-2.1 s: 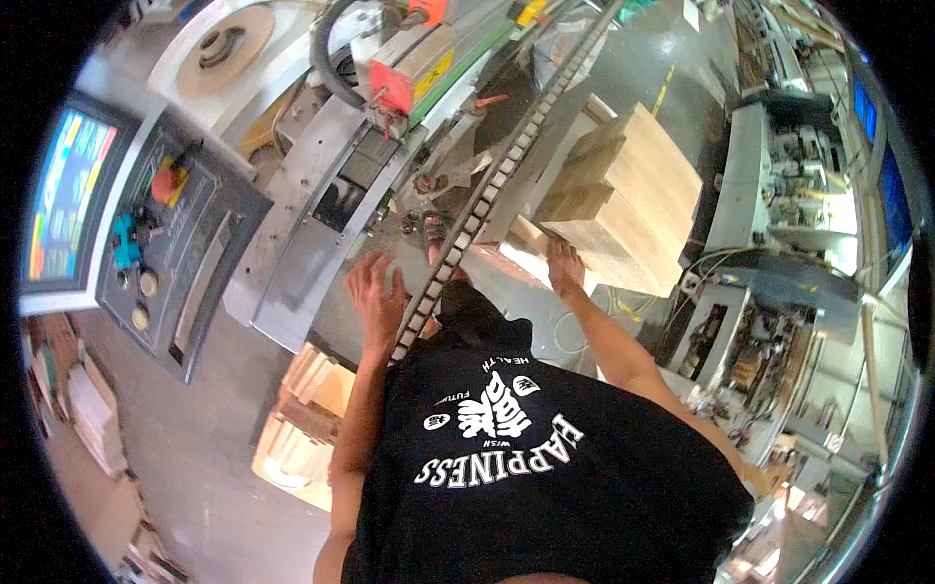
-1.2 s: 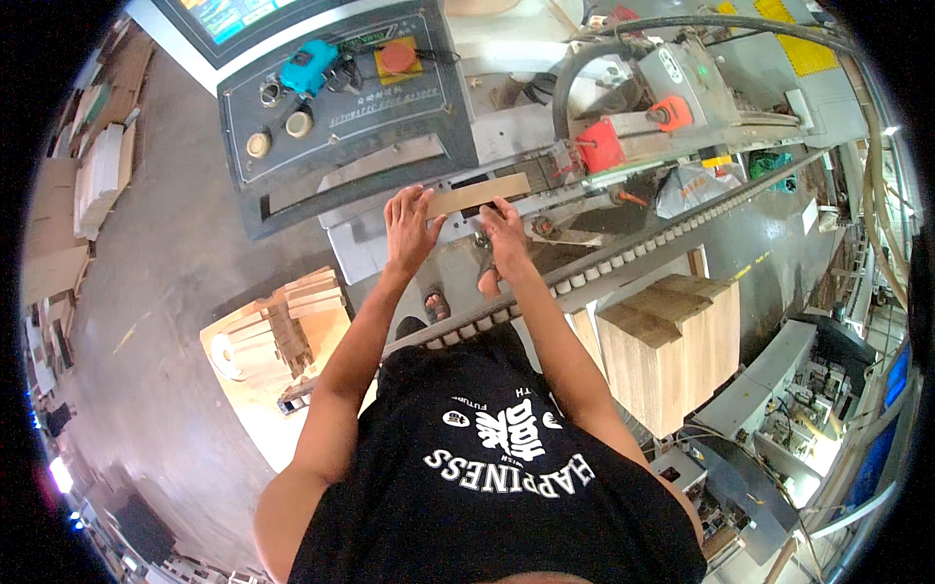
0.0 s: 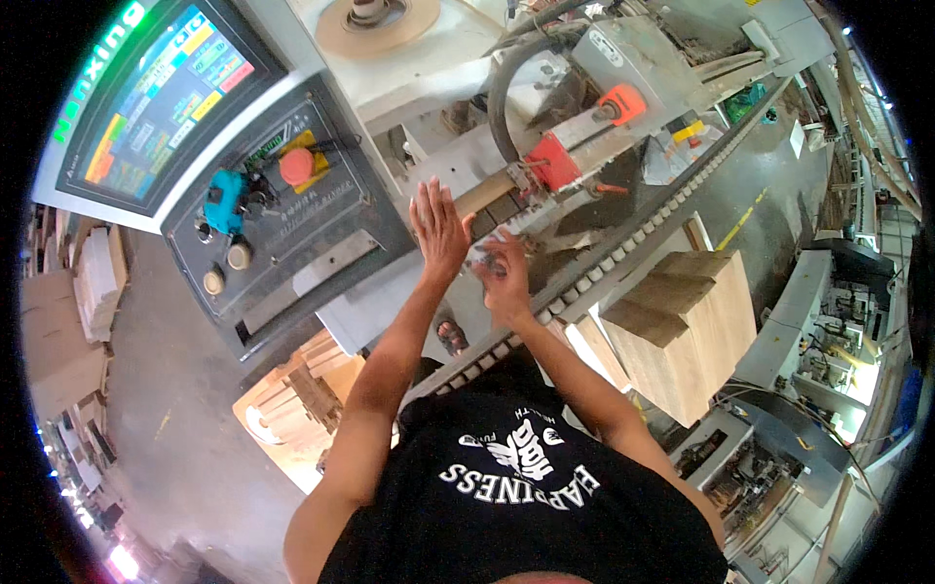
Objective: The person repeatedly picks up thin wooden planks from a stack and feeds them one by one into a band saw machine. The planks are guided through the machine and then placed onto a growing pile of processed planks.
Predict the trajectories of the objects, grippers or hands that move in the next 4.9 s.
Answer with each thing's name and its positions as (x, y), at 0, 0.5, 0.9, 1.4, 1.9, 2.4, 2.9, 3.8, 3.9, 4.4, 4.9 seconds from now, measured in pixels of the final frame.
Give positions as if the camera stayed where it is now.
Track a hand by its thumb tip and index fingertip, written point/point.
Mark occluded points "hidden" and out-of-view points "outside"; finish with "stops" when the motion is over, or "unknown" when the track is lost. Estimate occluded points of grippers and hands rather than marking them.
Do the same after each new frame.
thin wooden plank: hidden (587, 333) (589, 329) (552, 337) (432, 243) (419, 246) (461, 209) hidden hidden hidden hidden
thin wooden plank: hidden hidden hidden hidden hidden hidden hidden (578, 332) (582, 334) (573, 332) (520, 289)
left hand: (470, 217)/(444, 185) (465, 227)/(449, 201) (440, 339)/(426, 315) (536, 352)/(547, 323) (410, 279)/(391, 257) (386, 282)/(351, 256) (432, 247)/(408, 216) (427, 296)/(420, 274) (431, 312)/(424, 292) (546, 353)/(560, 317) (477, 314)/(471, 284)
right hand: (475, 263)/(488, 244) (587, 345)/(601, 324) (595, 341)/(603, 321) (564, 346)/(562, 321) (465, 280)/(478, 254) (429, 249)/(433, 225) (483, 215)/(482, 201) (573, 351)/(586, 330) (580, 350)/(589, 331) (582, 351)/(589, 328) (532, 325)/(538, 301)

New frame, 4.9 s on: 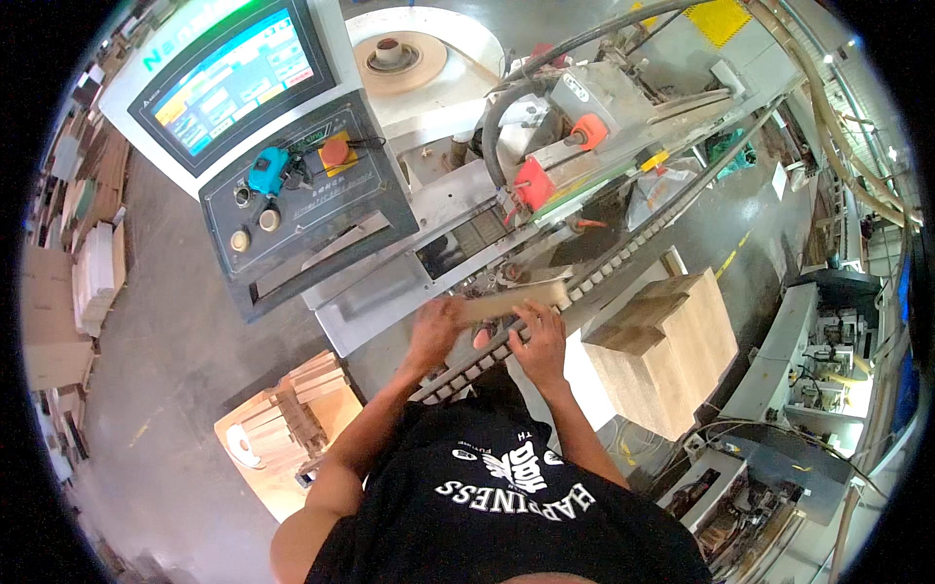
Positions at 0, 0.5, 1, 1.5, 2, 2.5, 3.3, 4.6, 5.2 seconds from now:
thin wooden plank: (505, 302) (432, 246) (439, 243) (474, 221) hidden hidden hidden hidden hidden
stack of wooden planks: hidden hidden hidden hidden hidden (632, 363) (612, 385) stops
thin wooden plank: hidden hidden hidden hidden hidden hidden hidden (609, 351) (441, 267)
left hand: (465, 328)/(461, 299) (408, 272)/(384, 253) (400, 282)/(372, 256) (462, 241)/(433, 210) (430, 253)/(411, 228) (415, 245)/(392, 226) (587, 335)/(574, 330) (620, 391)/(637, 373) (434, 286)/(420, 265)
right hand: (516, 333)/(522, 308) (444, 260)/(447, 243) (455, 253)/(447, 243) (487, 246)/(483, 242) (554, 370)/(552, 373) (600, 438)/(587, 432) (622, 423)/(614, 411) (591, 411)/(578, 412) (526, 343)/(523, 336)

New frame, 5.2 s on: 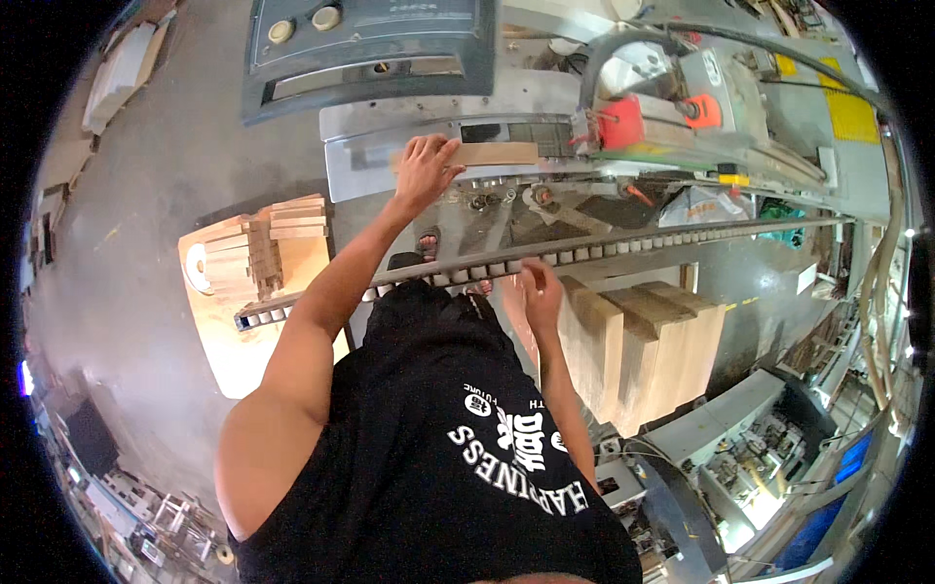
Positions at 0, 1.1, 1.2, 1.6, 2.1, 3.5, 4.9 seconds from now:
thin wooden plank: (479, 153) (501, 131) (516, 135) (543, 124) hidden hidden hidden
thin wooden plank: hidden hidden hidden hidden (598, 332) (498, 128) hidden
left hand: (463, 169)/(459, 142) (452, 149)/(441, 116) (479, 150)/(469, 107) (525, 135)/(521, 94) (513, 190)/(514, 156) (444, 149)/(425, 105) (499, 209)/(509, 178)
right hand: (526, 271)/(526, 263) (557, 148)/(543, 135) (553, 147)/(550, 139) (559, 283)/(580, 264) (580, 371)/(610, 360) (508, 147)/(499, 137) (591, 369)/(616, 354)

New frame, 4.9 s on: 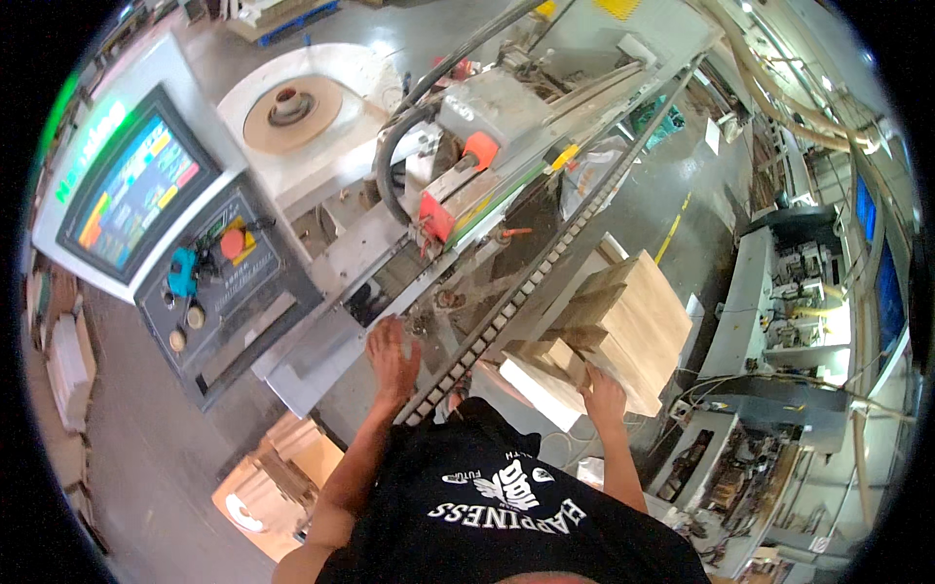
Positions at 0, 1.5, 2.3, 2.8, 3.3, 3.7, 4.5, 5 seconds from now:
thin wooden plank: (570, 361) (371, 278) (394, 254) hidden hidden hidden hidden hidden
thin wooden plank: hidden hidden hidden (562, 364) (512, 345) (433, 331) (351, 299) (352, 301)
left hand: (413, 344)/(401, 318) (357, 314)/(337, 289) (394, 267)/(379, 247) (360, 320)/(338, 301) (477, 361)/(474, 323) (410, 351)/(400, 325) (341, 330)/(309, 314) (327, 349)/(292, 330)
right hand: (579, 393)/(590, 366) (384, 283)/(381, 269) (501, 360)/(505, 335) (570, 398)/(584, 365) (551, 364)/(545, 342) (463, 357)/(461, 325) (352, 312)/(352, 298) (355, 310)/(355, 293)

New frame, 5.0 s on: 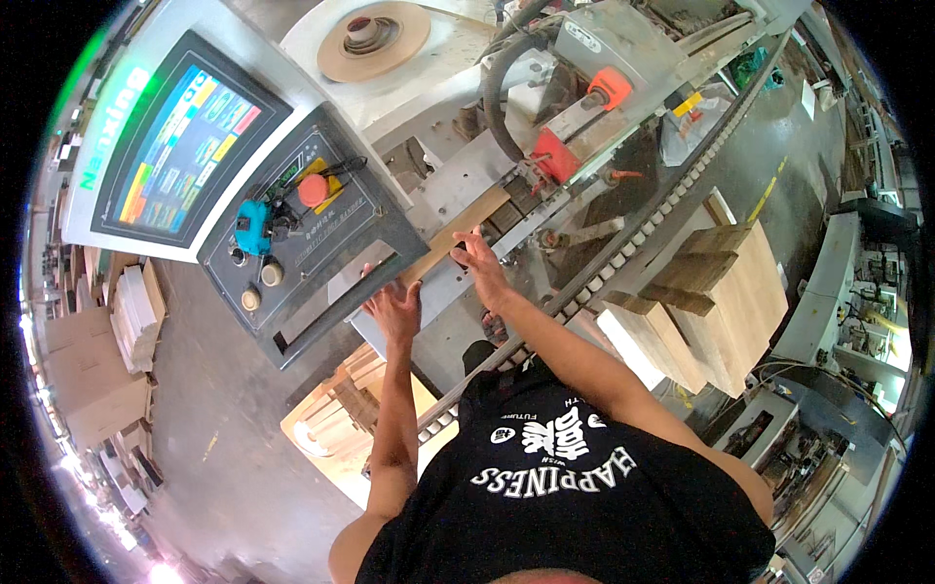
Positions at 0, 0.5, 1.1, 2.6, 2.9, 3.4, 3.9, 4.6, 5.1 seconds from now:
thin wooden plank: (450, 238) (483, 207) hidden hidden hidden hidden hidden hidden hidden
thin wooden plank: hidden hidden (662, 325) (456, 239) (470, 220) (481, 211) (503, 185) hidden hidden
thin wooden plank: hidden hidden hidden hidden hidden hidden hidden (637, 296) (480, 254)
left hand: (419, 287)/(381, 267) (462, 240)/(428, 214) (469, 230)/(443, 210) (442, 264)/(399, 248) (423, 281)/(380, 265) (463, 241)/(427, 219) (484, 209)/(460, 188) (614, 320)/(622, 282) (461, 280)/(441, 263)
right hand: (455, 251)/(454, 230) (506, 202)/(501, 192) (661, 349)/(682, 318) (469, 243)/(467, 229) (472, 247)/(466, 231) (506, 202)/(500, 193) (618, 314)/(634, 284) (655, 327)/(660, 294) (516, 271)/(521, 242)

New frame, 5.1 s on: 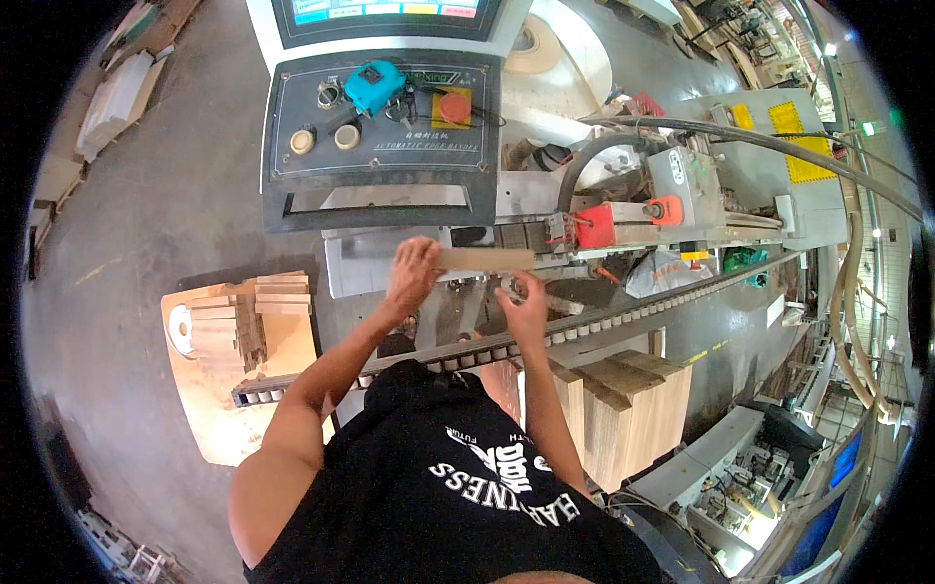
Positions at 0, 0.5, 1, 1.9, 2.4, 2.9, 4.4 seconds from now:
thin wooden plank: (476, 260) (454, 237) (489, 228) hidden hidden hidden hidden
thin wooden plank: hidden hidden hidden (575, 393) (566, 392) (499, 274) (508, 226)
left hand: (444, 271)/(439, 246) (430, 248)/(411, 212) (447, 245)/(433, 205) (509, 227)/(512, 199) (484, 328)/(495, 302) (459, 286)/(462, 257) (487, 239)/(483, 203)
right hand: (497, 292)/(514, 273) (474, 245)/(474, 233) (511, 239)/(510, 228) (559, 418)/(584, 404) (566, 426)/(582, 412) (521, 316)/(545, 289) (506, 284)/(514, 270)

